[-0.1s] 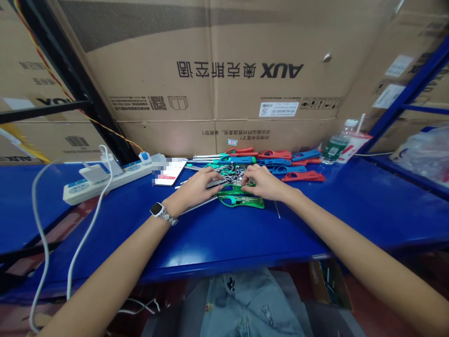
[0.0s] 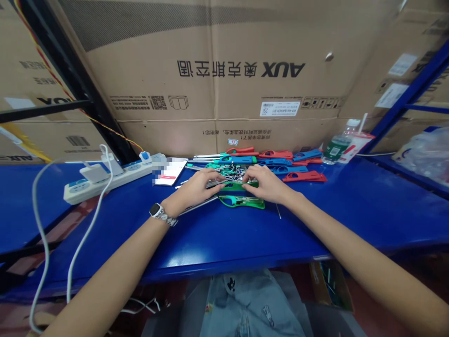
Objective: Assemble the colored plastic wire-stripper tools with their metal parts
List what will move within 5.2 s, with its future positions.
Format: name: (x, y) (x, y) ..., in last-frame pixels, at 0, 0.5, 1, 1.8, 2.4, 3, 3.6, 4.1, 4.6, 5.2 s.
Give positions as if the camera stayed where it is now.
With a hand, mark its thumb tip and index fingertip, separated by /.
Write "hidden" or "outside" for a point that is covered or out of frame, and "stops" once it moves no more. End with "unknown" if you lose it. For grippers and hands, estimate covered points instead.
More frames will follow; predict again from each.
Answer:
green plastic cover half: (236, 187) (238, 188) (237, 193) (236, 199) (235, 200) (233, 200) stops
left hand: (225, 186)/(226, 182) (221, 197)/(222, 185) (215, 200)/(216, 200) (216, 201)/(216, 200) (219, 204)/(219, 201) (212, 206)/(221, 200) (222, 209)/(222, 200) (233, 209)/(229, 201) stops
right hand: (244, 186)/(244, 186) (239, 192)/(235, 185) (237, 201)/(235, 190) (237, 208)/(234, 198) (236, 210)/(233, 198) (234, 211)/(232, 200) (236, 209)/(234, 199) (236, 210)/(233, 199) (233, 203)/(233, 201) (234, 201)/(237, 200)

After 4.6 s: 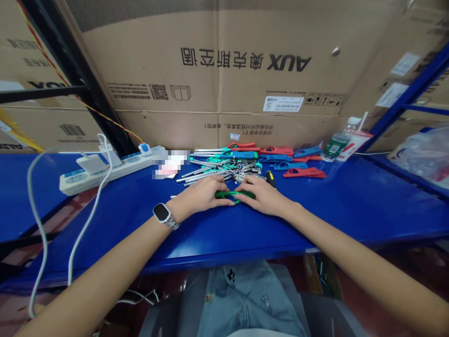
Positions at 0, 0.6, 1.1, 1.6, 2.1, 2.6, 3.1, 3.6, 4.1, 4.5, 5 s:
green plastic tool body with long metal tube: (230, 198) (231, 196) (231, 191) (231, 192) (231, 191) (230, 189) (231, 189) (232, 184) (234, 177) (217, 170) (231, 178)
green plastic cover half: (234, 195) (233, 193) (234, 189) (234, 190) (235, 190) (235, 188) (234, 188) (236, 184) hidden hidden hidden
left hand: (235, 204)/(230, 197) (235, 204)/(229, 194) (232, 194)/(229, 191) (233, 195)/(225, 191) (225, 195)/(225, 190) (224, 191)/(226, 189) (227, 191)/(228, 187) (230, 186)/(230, 178) (235, 161)/(239, 174) (232, 159)/(229, 169) (237, 181)/(235, 184)
right hand: (235, 197)/(234, 195) (235, 195)/(238, 194) (236, 195)/(241, 192) (235, 195)/(250, 199) (235, 196)/(247, 198) (235, 194)/(243, 197) (234, 194)/(241, 198) (236, 190)/(241, 193) (231, 178)/(232, 192) (223, 180)/(229, 198) (241, 163)/(244, 178)

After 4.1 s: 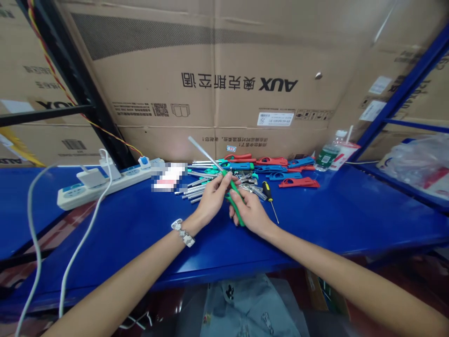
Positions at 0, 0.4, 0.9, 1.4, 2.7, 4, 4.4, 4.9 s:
green plastic tool body with long metal tube: (231, 189) (215, 183) (228, 189) (228, 191) (217, 186) (229, 189) (228, 190) (212, 197)
left hand: (232, 173)/(235, 185) (229, 171)/(226, 181) (234, 193)/(233, 195) (236, 194)/(238, 194) (220, 159)/(219, 169) (227, 185)/(230, 182) (227, 179)/(227, 183) (210, 160)/(213, 178)
right hand: (228, 190)/(229, 203) (220, 192)/(226, 209) (237, 175)/(241, 189) (238, 178)/(237, 186) (219, 192)/(225, 200) (240, 197)/(235, 193) (234, 199)/(236, 207) (213, 194)/(215, 209)

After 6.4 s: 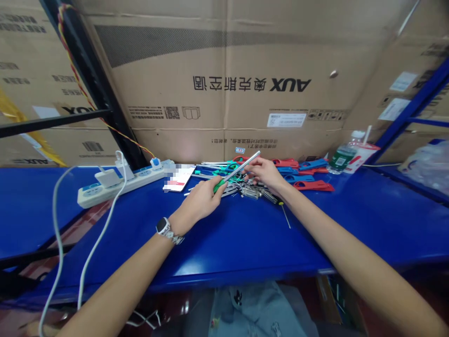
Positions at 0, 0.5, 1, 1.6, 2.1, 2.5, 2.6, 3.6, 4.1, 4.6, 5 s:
green plastic tool body with long metal tube: (219, 186) (226, 194) (228, 193) (231, 194) (241, 189) (240, 188) (239, 189) (262, 174) (238, 210) (245, 210) (247, 213)
small green collar ring: hidden (273, 169) (258, 180) (235, 188) (248, 182) (256, 178) (253, 181) (260, 161) hidden hidden hidden
left hand: (228, 184)/(222, 192) (231, 194)/(226, 199) (234, 194)/(231, 197) (233, 197)/(236, 186) (242, 196)/(242, 185) (239, 195)/(233, 198) (237, 196)/(233, 200) (256, 213)/(251, 205) (249, 214)/(246, 210) (249, 214)/(252, 206) (252, 217)/(251, 210)
right hand: (240, 166)/(242, 167) (274, 163)/(269, 166) (257, 178)/(254, 179) (233, 192)/(241, 189) (242, 179)/(244, 184) (259, 169)/(258, 177) (255, 170)/(256, 178) (249, 180)/(247, 187) (242, 219)/(239, 211) (276, 195)/(278, 187) (280, 197)/(280, 186)

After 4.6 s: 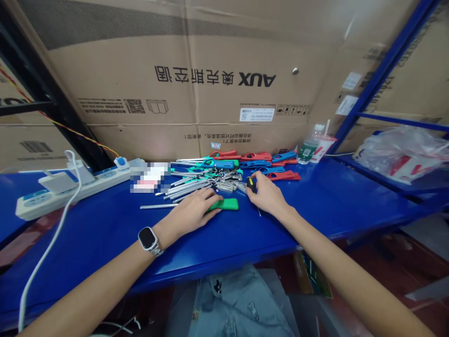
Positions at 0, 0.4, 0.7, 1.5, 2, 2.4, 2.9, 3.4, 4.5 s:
green plastic tool body with long metal tube: (215, 204) (218, 207) (209, 211) (200, 209) (196, 211) stops
black and yellow screwdriver: (254, 188) (256, 188) (235, 167) (215, 172) (228, 164) (228, 165) (224, 162) (222, 164) (228, 161)
left hand: (221, 208)/(224, 200) (223, 210)/(223, 203) (215, 202)/(214, 205) (212, 211)/(208, 207) (212, 194)/(209, 187) (211, 190)/(210, 189) (211, 195)/(212, 188) (213, 196)/(213, 188) (218, 197)/(215, 187)
right hand: (248, 188)/(250, 179) (252, 189)/(252, 179) (233, 164)/(236, 155) (215, 171)/(219, 163) (227, 157)/(233, 151) (227, 158)/(235, 152) (224, 163)/(234, 158) (222, 164)/(231, 158) (223, 159)/(230, 158)

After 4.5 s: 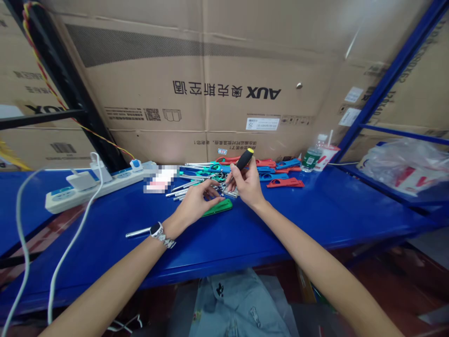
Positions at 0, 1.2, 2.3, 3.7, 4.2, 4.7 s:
black and yellow screwdriver: (239, 167) (240, 176) (227, 176) (226, 171) (230, 171) (225, 172)
left hand: (224, 199)/(221, 190) (225, 208)/(220, 205) (225, 208)/(220, 205) (237, 161)/(238, 156) (235, 162)/(241, 164) (237, 161)/(238, 158)
right hand: (230, 165)/(237, 163) (228, 175)/(236, 173) (214, 180)/(221, 177) (221, 184)/(222, 181) (220, 182)/(224, 184) (217, 183)/(221, 182)

